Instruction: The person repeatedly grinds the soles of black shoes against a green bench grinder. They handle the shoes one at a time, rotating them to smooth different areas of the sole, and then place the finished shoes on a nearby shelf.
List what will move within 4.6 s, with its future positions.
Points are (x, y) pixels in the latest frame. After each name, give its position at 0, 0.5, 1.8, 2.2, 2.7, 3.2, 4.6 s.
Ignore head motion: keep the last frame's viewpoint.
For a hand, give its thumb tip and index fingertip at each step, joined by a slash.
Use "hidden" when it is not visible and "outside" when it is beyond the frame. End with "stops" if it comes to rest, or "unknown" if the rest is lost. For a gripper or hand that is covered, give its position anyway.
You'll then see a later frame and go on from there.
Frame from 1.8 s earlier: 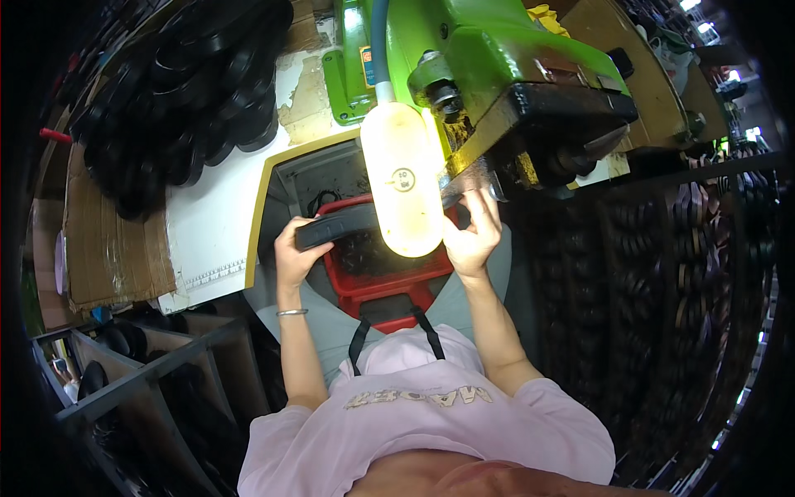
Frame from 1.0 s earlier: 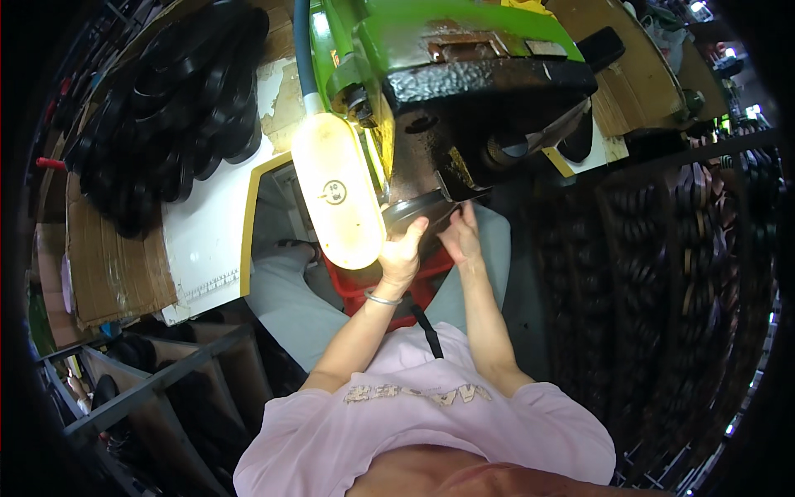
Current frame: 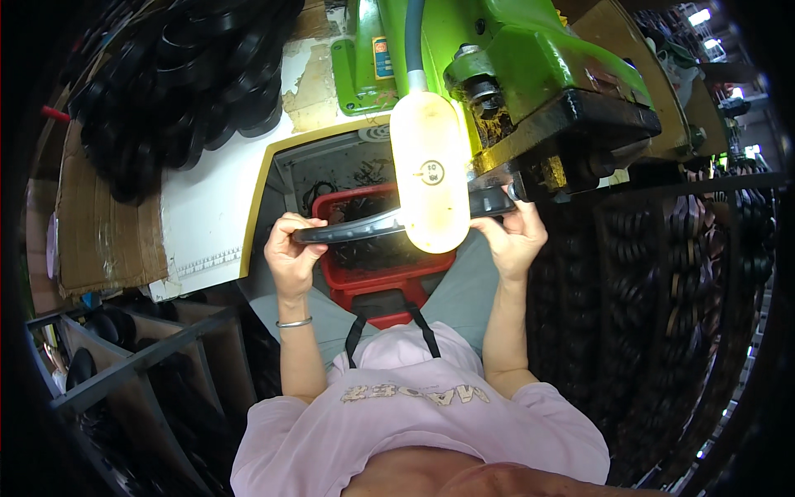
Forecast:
black shoe sole: (400, 220) (461, 201) (387, 232) (445, 241) (591, 123) (613, 143) (608, 153)
left hand: (331, 243)/(310, 233) (415, 222)/(402, 183) (311, 273)/(282, 253) (362, 286)/(352, 290) (446, 256)/(457, 253) (298, 198)/(296, 191) (397, 243)/(377, 201)
right hand: (467, 219)/(499, 184) (438, 207)/(467, 178) (435, 220)/(489, 173) (485, 224)/(510, 194) (587, 140)/(586, 129) (587, 142)/(591, 129) (515, 205)/(547, 168)

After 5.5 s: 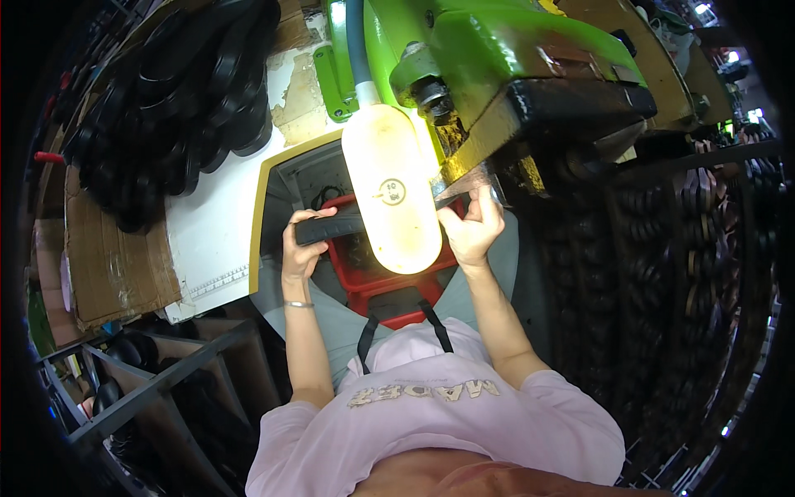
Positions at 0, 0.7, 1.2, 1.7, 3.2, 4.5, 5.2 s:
black shoe sole: (366, 220) (471, 208) (501, 207) (486, 199) (469, 206) (506, 260) (619, 125)
left hand: (330, 243)/(316, 215) (418, 213)/(398, 201) (451, 215)/(424, 198) (427, 224)/(392, 200) (425, 214)/(423, 203) (246, 174)/(248, 138) (166, 68)/(164, 63)
right hand: (435, 206)/(462, 175) (437, 198)/(450, 165) (500, 185)/(508, 160) (527, 178)/(554, 157) (452, 189)/(457, 171) (512, 289)/(512, 231) (622, 144)/(635, 139)

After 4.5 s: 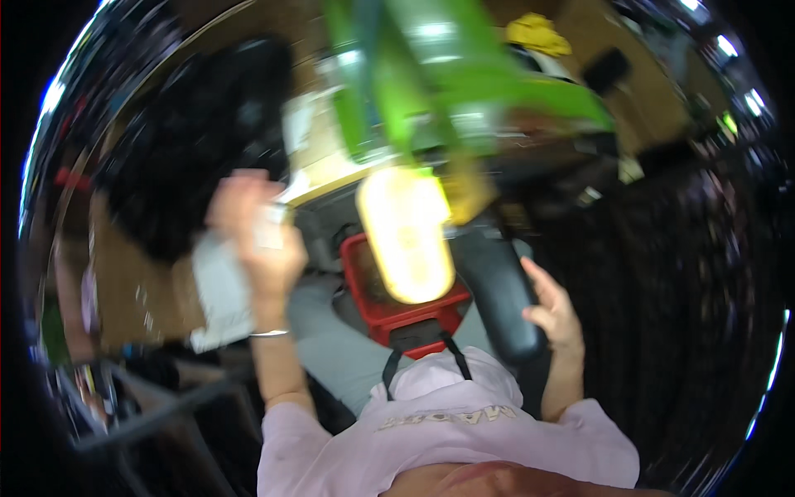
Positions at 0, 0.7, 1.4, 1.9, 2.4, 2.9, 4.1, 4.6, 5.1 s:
black shoe sole: (499, 292) (618, 144) (608, 175) stops
black shoe sole: hidden (187, 85) (178, 244) (459, 245) (428, 255) (392, 262) (472, 234) (442, 258) (407, 266)
left hand: (272, 220)/(273, 187) (189, 116)/(186, 111) (159, 393)/(117, 350) (399, 304)/(376, 269) (362, 313)/(342, 279) (355, 296)/(332, 285) (421, 257)/(403, 248) (378, 281)/(356, 271) (365, 293)/(337, 285)
right hand: (525, 316)/(523, 261) (625, 161)/(638, 153) (511, 232)/(514, 219) (519, 226)/(558, 183) (484, 233)/(524, 184) (429, 252)/(471, 218) (530, 219)/(551, 199) (502, 244)/(530, 207) (460, 258)/(494, 221)

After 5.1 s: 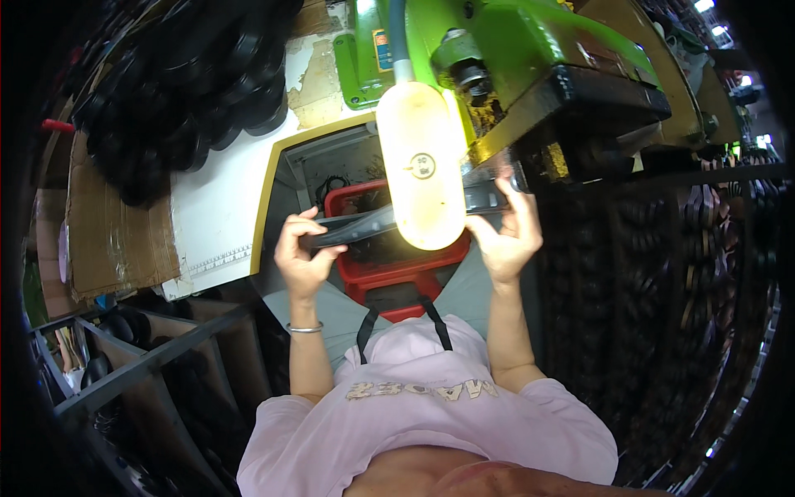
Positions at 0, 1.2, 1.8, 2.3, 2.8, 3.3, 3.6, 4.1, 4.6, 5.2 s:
black shoe sole: (397, 217) (408, 221) (447, 198) (458, 196) (460, 195) (469, 249) (573, 118) (570, 94) hidden hidden
black shoe sole: hidden hidden hidden hidden hidden hidden (240, 37) (209, 105) (452, 221) (385, 213)
left hand: (349, 243)/(320, 232) (359, 239)/(319, 230) (432, 212)/(414, 190) (440, 217)/(411, 187) (373, 231)/(343, 204) (414, 288)/(431, 279) (244, 71)/(223, 46) (165, 213)/(133, 198) (389, 271)/(373, 244) (334, 254)/(311, 227)
right hand: (456, 216)/(497, 181) (461, 213)/(502, 174) (439, 201)/(459, 168) (534, 181)/(552, 172) (515, 185)/(552, 162) (481, 266)/(486, 228) (581, 137)/(576, 133) (593, 122)/(595, 109) (518, 209)/(539, 162) (462, 201)/(504, 153)

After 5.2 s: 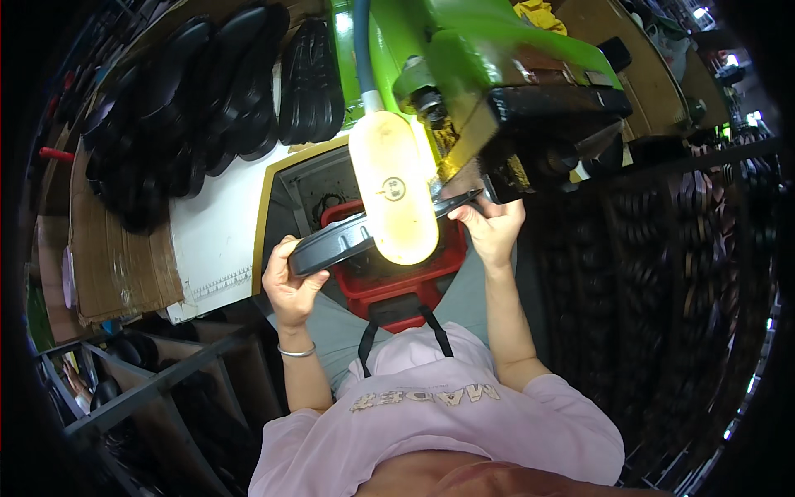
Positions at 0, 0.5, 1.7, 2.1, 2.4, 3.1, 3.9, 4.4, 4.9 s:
black shoe sole: (376, 229) (376, 225) (463, 200) (425, 222) (393, 230) (436, 210) (453, 206) (455, 259) (566, 100)
left hand: (331, 270)/(307, 246) (340, 253)/(324, 238) (407, 229)/(390, 207) (357, 246)/(340, 238) (339, 256)/(324, 252) (438, 229)/(412, 207) (382, 254)/(355, 226) (409, 308)/(422, 297) (268, 122)/(261, 100)
right hand: (450, 212)/(489, 162) (418, 218)/(454, 190) (523, 194)/(549, 171) (493, 212)/(520, 176) (444, 226)/(473, 191) (455, 209)/(458, 186) (516, 187)/(552, 163) (464, 275)/(477, 231) (578, 112)/(576, 104)

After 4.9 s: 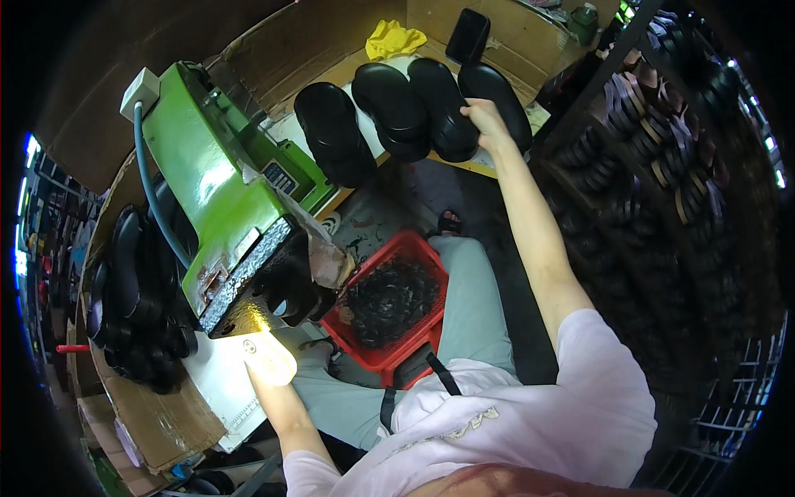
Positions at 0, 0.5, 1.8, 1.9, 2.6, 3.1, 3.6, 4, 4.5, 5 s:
black shoe sole: (442, 107) (422, 113) hidden hidden hidden hidden hidden hidden hidden hidden
black shoe sole: hidden (252, 375) (267, 257) stops
black shoe sole: hidden hidden (347, 339) (347, 339) hidden hidden (359, 329) (369, 328) (357, 318) (340, 307)
left hand: (216, 281)/(202, 266) (254, 405)/(232, 395) (302, 304)/(301, 302) (336, 318)/(334, 312) (376, 342)/(377, 340) (377, 342)/(377, 341) (383, 327)/(387, 324) (366, 336)/(378, 322) (352, 357)/(336, 347) (335, 343)/(306, 330)
right hand: (458, 111)/(454, 104) (402, 247)/(399, 236) (481, 257)/(481, 252) (481, 257)/(481, 251) (499, 281)/(500, 278) (497, 281)/(497, 278) (480, 267)/(481, 264) (404, 280)/(407, 246) (420, 258)/(425, 215) (388, 252)/(399, 204)

